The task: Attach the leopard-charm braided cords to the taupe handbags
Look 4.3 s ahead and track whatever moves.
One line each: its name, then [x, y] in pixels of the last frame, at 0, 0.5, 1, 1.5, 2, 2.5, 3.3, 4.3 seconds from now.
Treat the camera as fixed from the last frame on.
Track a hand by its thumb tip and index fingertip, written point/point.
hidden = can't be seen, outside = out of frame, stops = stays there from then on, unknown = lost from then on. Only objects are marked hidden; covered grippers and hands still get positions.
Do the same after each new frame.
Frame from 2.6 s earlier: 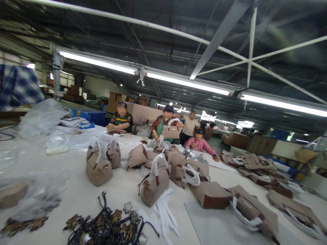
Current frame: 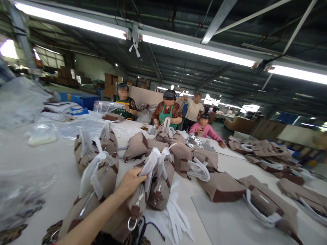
taupe handbag with white-wrapped handles: [129, 204] outside hidden hidden outside outside outside outside

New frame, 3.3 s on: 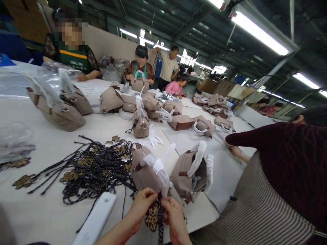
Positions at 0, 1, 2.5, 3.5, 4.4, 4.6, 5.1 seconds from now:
black braided cord with leopard charm: [154, 216] [159, 214] [152, 214] [149, 211] [150, 215] [150, 215] [153, 208]
left hand: [158, 196]/[156, 200] [158, 195]/[154, 200] [160, 203]/[156, 199] [156, 199]/[155, 197] [159, 196]/[155, 206] [155, 200]/[154, 206] [155, 199]/[151, 205]
right hand: [162, 197]/[162, 204] [163, 199]/[162, 200] [167, 201]/[163, 202] [162, 204]/[158, 202] [164, 206]/[161, 198] [165, 204]/[162, 196] [171, 204]/[168, 197]

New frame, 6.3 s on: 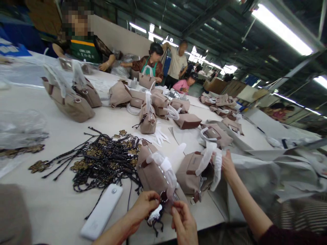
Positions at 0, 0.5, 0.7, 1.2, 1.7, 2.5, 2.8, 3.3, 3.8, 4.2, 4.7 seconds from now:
taupe handbag with white-wrapped handles: [157, 176] [156, 177] [157, 178] [156, 177] [157, 173] [155, 171] [156, 169] [156, 169] [155, 170] [156, 171] [157, 173]
black braided cord with leopard charm: [156, 213] [153, 211] [154, 212] [155, 214] [155, 205] [153, 206] [152, 205] [152, 203] [152, 203] [155, 206] [157, 199]
left hand: [159, 204]/[161, 203] [156, 209]/[160, 202] [156, 210]/[161, 203] [160, 206]/[161, 205] [162, 201]/[162, 199] [162, 197]/[161, 198] [160, 196]/[158, 196] [159, 195]/[158, 194] [159, 195]/[158, 195] [161, 198]/[159, 198] [159, 203]/[161, 212]
right hand: [174, 207]/[172, 206] [176, 207]/[176, 202] [173, 211]/[170, 207] [167, 200]/[162, 204] [171, 204]/[167, 198] [168, 198]/[164, 193] [171, 198]/[161, 191] [172, 198]/[159, 186] [170, 199]/[160, 189] [168, 196]/[160, 188] [166, 202]/[157, 191]

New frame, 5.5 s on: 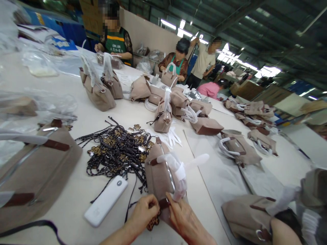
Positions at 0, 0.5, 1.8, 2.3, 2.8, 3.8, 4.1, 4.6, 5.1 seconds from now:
black braided cord with leopard charm: [153, 220] [151, 219] [145, 219] [145, 224] [142, 232] [155, 202] [155, 196] [156, 189] [158, 192]
left hand: [157, 207]/[156, 210] [159, 208]/[158, 207] [154, 208]/[158, 203] [157, 211]/[162, 207] [157, 216]/[159, 213] unknown
right hand: [175, 207]/[166, 192] [176, 205]/[170, 196] [176, 207]/[176, 209] [174, 205]/[172, 201] [166, 212]/[161, 219] [165, 215]/[162, 221] [167, 207]/[162, 207] [163, 208]/[165, 212] [171, 204]/[168, 204]

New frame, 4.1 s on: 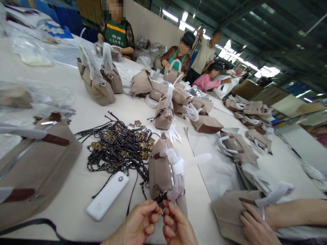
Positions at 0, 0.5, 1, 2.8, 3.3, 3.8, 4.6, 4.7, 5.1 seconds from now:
black braided cord with leopard charm: [158, 193] [159, 186] [161, 188] hidden hidden [161, 199] [147, 224] [143, 224] [117, 205]
left hand: [157, 204]/[156, 207] [155, 186]/[155, 188] [164, 190]/[163, 197] unknown
right hand: [170, 203]/[164, 203] [167, 204]/[167, 207] [174, 201]/[171, 200] unknown

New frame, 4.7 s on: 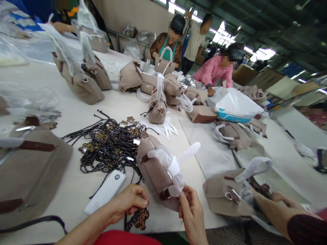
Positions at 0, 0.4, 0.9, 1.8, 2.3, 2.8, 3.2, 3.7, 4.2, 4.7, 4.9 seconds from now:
black braided cord with leopard charm: [140, 218] [112, 205] [126, 217] [151, 211] [132, 187] [132, 186] [131, 186] [82, 185] [83, 189] stops
left hand: [148, 203]/[146, 203] [120, 187]/[115, 189] [133, 197]/[132, 196] [156, 193]/[153, 194] [132, 173]/[134, 175] [135, 170]/[135, 172] [132, 174]/[131, 174] [87, 166]/[84, 171] [87, 171]/[88, 175] [167, 197]/[171, 195] [167, 196]/[168, 195]
right hand: [183, 190]/[182, 188] [172, 197]/[174, 195] [169, 196]/[171, 196] [171, 201]/[173, 191] [170, 199]/[171, 192] [170, 198]/[171, 192] [170, 197]/[170, 192] [170, 196]/[171, 192] [170, 198]/[171, 192] [170, 203]/[170, 193] [176, 204]/[175, 194]

